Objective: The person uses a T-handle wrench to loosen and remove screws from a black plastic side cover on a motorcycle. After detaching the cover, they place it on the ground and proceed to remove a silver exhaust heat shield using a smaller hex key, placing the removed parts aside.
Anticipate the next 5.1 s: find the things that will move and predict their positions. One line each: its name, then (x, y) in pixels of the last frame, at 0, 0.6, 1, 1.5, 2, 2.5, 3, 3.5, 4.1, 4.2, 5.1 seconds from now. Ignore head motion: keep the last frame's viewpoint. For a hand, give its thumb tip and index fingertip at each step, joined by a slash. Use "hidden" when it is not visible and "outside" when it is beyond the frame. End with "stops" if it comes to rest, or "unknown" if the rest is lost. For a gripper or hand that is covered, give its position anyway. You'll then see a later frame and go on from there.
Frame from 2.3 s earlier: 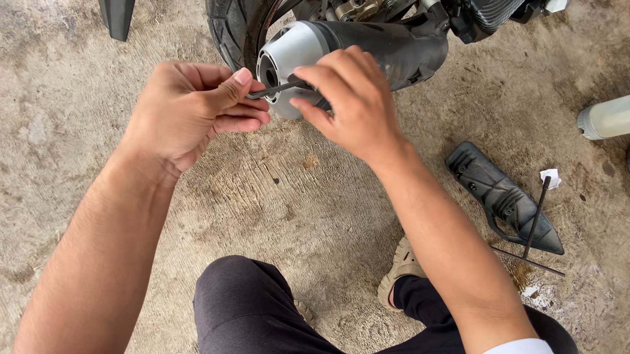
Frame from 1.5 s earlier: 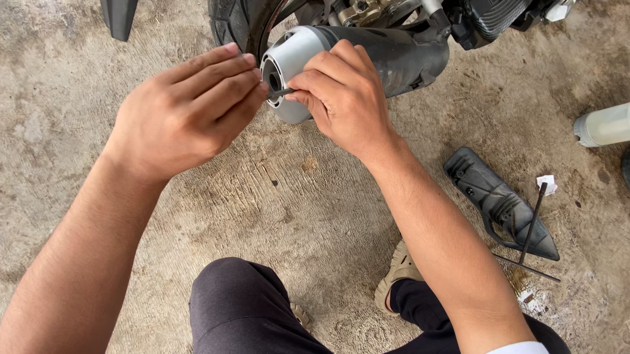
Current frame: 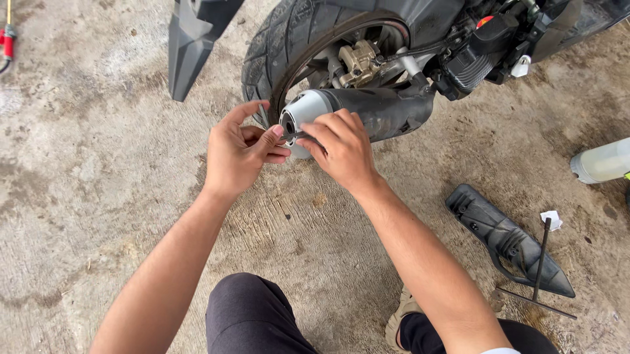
L-shaped metal hex key: (281, 136) (290, 137) (281, 132) (287, 131) (285, 130) (284, 127) (282, 127) (279, 129) (280, 132) (280, 132) (376, 176)
small dark bolt: hidden hidden hidden hidden hidden (305, 133) (305, 132) (305, 132) (311, 136) (311, 135) (400, 180)
left hand: (278, 129)/(269, 108) (276, 144)/(281, 136) (272, 123)/(273, 131) (266, 136)/(279, 128) (281, 125)/(269, 88) (267, 124)/(272, 118) (264, 124)/(280, 111) (273, 120)/(274, 117) (269, 123)/(271, 116) (266, 123)/(267, 118) (368, 170)/(365, 163)
right hand: (299, 143)/(304, 128) (300, 137)/(305, 130) (299, 138)/(306, 126) (299, 135)/(304, 130) (296, 134)/(303, 129) (299, 138)/(307, 127) (298, 134)/(305, 128) (307, 141)/(314, 126) (306, 139)/(312, 130) (307, 139)/(313, 130) (389, 188)/(393, 179)

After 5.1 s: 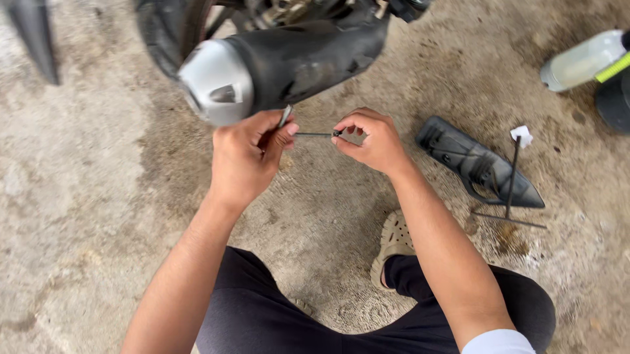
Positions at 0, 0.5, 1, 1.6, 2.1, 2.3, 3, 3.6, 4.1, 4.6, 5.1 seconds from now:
L-shaped metal hex key: (303, 134) (399, 146) (405, 154) (413, 149) (404, 145) (401, 141) (176, 99) (104, 44) (122, 36) (115, 25) (122, 25)
small dark bolt: (336, 133) (454, 153) (446, 160) (459, 155) (459, 155) hidden hidden hidden hidden hidden hidden
left hand: (292, 128)/(288, 120) (394, 140)/(391, 139) (400, 148)/(400, 150) (408, 142)/(409, 143) (395, 138)/(396, 136) (393, 135)/(390, 130) (156, 96)/(169, 84) (76, 58)/(77, 42) (102, 43)/(101, 33) (99, 38)/(94, 23) (111, 38)/(109, 27)
right hand: (336, 142)/(338, 131) (441, 165)/(442, 162) (434, 168)/(437, 168) (461, 163)/(458, 163) (481, 131)/(476, 129) (446, 124)/(444, 119) (206, 100)/(201, 88) (159, 60)/(151, 10) (178, 64)/(179, 12) (173, 62)/(176, 11) (168, 56)/(161, 6)

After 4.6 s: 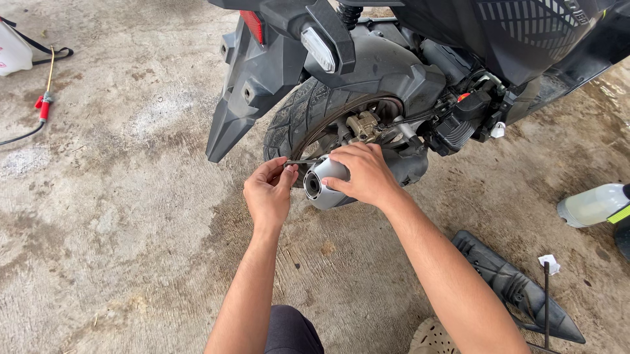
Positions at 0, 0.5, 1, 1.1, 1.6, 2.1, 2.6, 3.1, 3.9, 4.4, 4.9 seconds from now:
L-shaped metal hex key: (298, 161) (304, 163) (295, 170) (293, 168) (300, 165) (296, 162) (290, 161) (290, 161) (290, 155) (284, 161) (285, 165)
left hand: (289, 168)/(285, 159) (298, 170)/(296, 163) (288, 168)/(292, 163) (274, 183)/(289, 158) (288, 173)/(292, 161) (290, 155)/(273, 137) (270, 162)/(285, 151) (289, 162)/(292, 170) (285, 161)/(285, 160) (285, 168)/(280, 142) (283, 156)/(284, 160)
right hand: (325, 185)/(332, 156) (326, 183)/(328, 156) (306, 167)/(304, 164) (305, 166)/(305, 164) (339, 138)/(332, 133) (311, 164)/(305, 153) (304, 163)/(300, 159) (306, 158)/(300, 150) (305, 166)/(300, 151) (302, 162)/(300, 158) (294, 168)/(297, 158)

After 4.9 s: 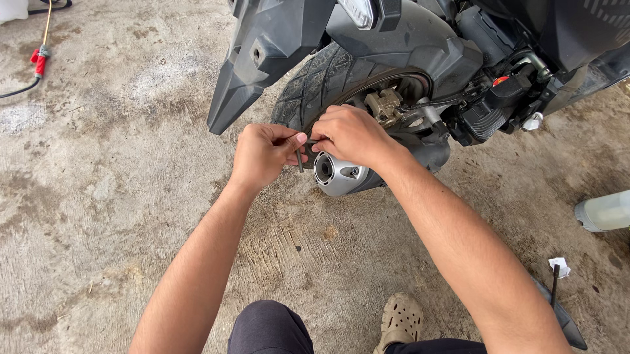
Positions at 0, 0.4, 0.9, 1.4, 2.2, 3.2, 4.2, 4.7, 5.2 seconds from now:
L-shaped metal hex key: (303, 146) (308, 145) (310, 140) (304, 142) (305, 137) (304, 144) (302, 134) (303, 142) (307, 132)
left hand: (303, 136)/(303, 140) (309, 143)/(309, 105) (302, 147)/(301, 136) (302, 135)/(300, 137) (298, 137)/(301, 131) (288, 141)/(301, 127) (294, 149)/(301, 118) (304, 133)/(305, 135) (302, 134)/(298, 105)
right hand: (313, 150)/(318, 139) (316, 151)/(317, 145) (318, 143)/(316, 136) (315, 150)/(317, 139) (318, 141)/(313, 138) (317, 140)/(312, 140) (322, 135)/(315, 134) (315, 146)/(315, 135) (314, 146)/(313, 133)

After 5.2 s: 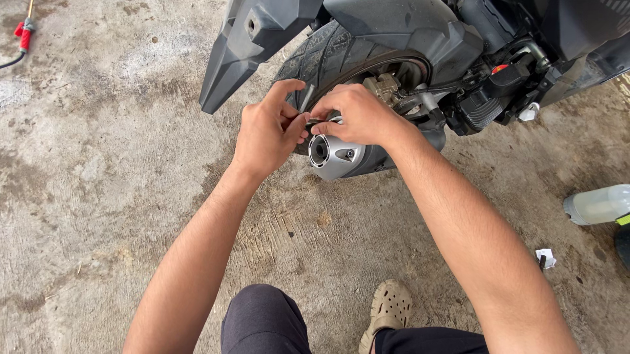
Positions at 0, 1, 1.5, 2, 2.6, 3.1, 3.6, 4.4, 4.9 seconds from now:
L-shaped metal hex key: (307, 116) (311, 119) (310, 123) (305, 118) (411, 126) (532, 204) (549, 228) (460, 258) (459, 256)
small dark bolt: hidden hidden hidden (331, 116) (452, 130) (575, 215) (593, 262) (471, 267) hidden
left hand: (302, 118)/(299, 88) (301, 131)/(306, 109) (300, 119)/(295, 114) (292, 115)/(288, 112) (394, 116)/(392, 119) (524, 191)/(516, 201) (540, 220)/(534, 222) (455, 255)/(449, 258) (452, 253)/(448, 256)
right hand: (314, 131)/(313, 118) (315, 128)/(315, 125) (332, 119)/(328, 110) (328, 127)/(324, 113) (447, 140)/(451, 123) (571, 220)/(577, 209) (592, 265)/(595, 257) (468, 266)/(471, 263) (498, 277)/(502, 274)

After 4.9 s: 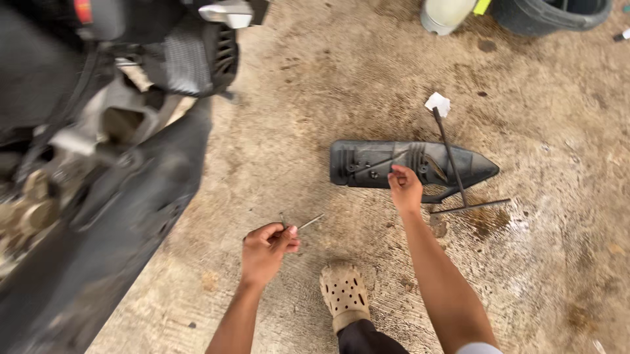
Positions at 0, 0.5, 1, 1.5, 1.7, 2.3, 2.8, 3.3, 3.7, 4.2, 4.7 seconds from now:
L-shaped metal hex key: (305, 224) (121, 346) outside outside outside outside outside outside outside outside outside
left hand: (293, 230)/(295, 232) outside outside outside outside outside outside outside outside outside outside
right hand: (391, 175)/(394, 167) (175, 310)/(159, 290) outside outside outside outside outside outside outside outside outside

